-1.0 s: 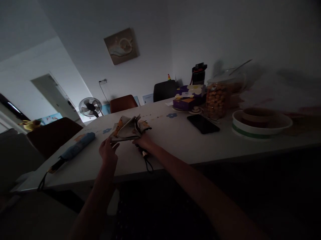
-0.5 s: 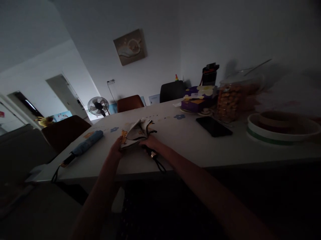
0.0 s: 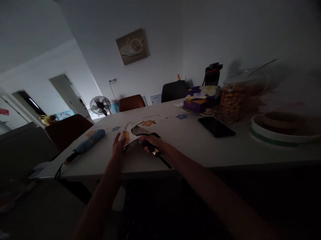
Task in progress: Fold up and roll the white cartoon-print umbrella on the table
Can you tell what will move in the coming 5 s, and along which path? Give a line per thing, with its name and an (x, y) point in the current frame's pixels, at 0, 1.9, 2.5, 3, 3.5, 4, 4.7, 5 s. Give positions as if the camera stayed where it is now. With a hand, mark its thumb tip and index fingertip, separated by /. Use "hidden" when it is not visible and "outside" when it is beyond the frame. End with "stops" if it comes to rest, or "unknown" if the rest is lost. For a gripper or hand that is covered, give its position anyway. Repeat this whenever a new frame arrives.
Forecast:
white cartoon-print folding umbrella: (134, 135) (127, 147) (123, 151) (116, 145) (131, 146) (136, 149) (131, 139) (132, 143)
right hand: (139, 138)/(141, 141) (133, 151)/(136, 149) (134, 156)/(132, 150) (135, 148)/(127, 140) (148, 143)/(132, 135) (151, 148)/(140, 135) (147, 153)/(136, 142) (141, 164)/(135, 142)

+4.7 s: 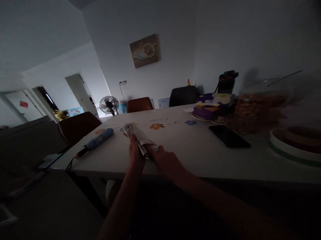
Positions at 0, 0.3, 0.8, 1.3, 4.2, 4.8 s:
white cartoon-print folding umbrella: (141, 141) (141, 144) (143, 159) (160, 174) (169, 119) (176, 122)
left hand: (133, 134)/(141, 132) (129, 134)/(142, 131) (136, 144)/(148, 144) (163, 158)/(164, 156) (174, 128)/(175, 126) (179, 128)/(180, 129)
right hand: (155, 156)/(145, 144) (150, 166)/(144, 144) unknown

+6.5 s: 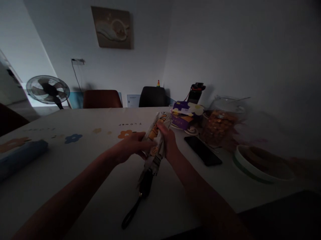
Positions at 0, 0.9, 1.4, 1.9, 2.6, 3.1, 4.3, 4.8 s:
white cartoon-print folding umbrella: (155, 147) (154, 146) (155, 147) (154, 146) (157, 147) (160, 133) (159, 137) (164, 140)
left hand: (157, 143)/(155, 144) (161, 151)/(156, 145) (153, 147)/(155, 144) (159, 148)/(155, 144) (157, 142)/(159, 152) (163, 144)/(155, 143) (146, 153)/(146, 148) (162, 155)/(157, 155)

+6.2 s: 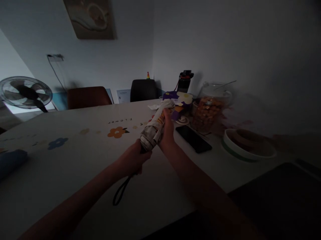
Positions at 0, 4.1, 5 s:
white cartoon-print folding umbrella: (153, 131) (146, 140) (145, 132)
left hand: (151, 153)/(146, 149) (151, 146)/(153, 152) (143, 149)/(136, 142)
right hand: (165, 108)/(159, 116) (154, 115)/(148, 122) (156, 120)/(151, 125)

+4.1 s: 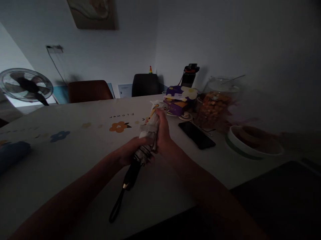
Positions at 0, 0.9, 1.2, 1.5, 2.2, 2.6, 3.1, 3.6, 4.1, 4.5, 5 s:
white cartoon-print folding umbrella: (148, 135) (148, 127) (150, 127) (152, 125) (153, 128) (150, 126) (156, 125) (159, 124) (150, 122) (139, 123) (139, 129)
left hand: (154, 141)/(156, 147) (146, 144)/(139, 137) (149, 141)/(141, 137) (152, 145)/(145, 139) (153, 149)/(149, 142) (149, 146)/(141, 139) (156, 144)/(149, 133) (160, 145)/(154, 151) (142, 139)/(137, 135) (127, 132)/(126, 127) (125, 135)/(128, 124)

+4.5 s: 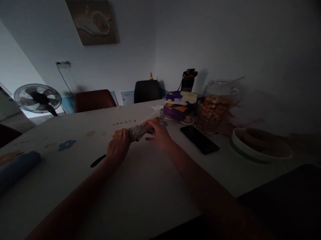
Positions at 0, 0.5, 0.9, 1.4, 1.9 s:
white cartoon-print folding umbrella: (140, 130) (140, 136) (140, 135) (131, 137) (116, 152)
left hand: (129, 139)/(128, 134) (127, 142)/(130, 131) (128, 142)/(128, 135) (123, 149)/(119, 144) (100, 173)/(94, 163)
right hand: (148, 121)/(147, 124) (143, 133)/(145, 131) (142, 133)/(144, 131) (131, 141)/(133, 137) (123, 158)/(122, 149)

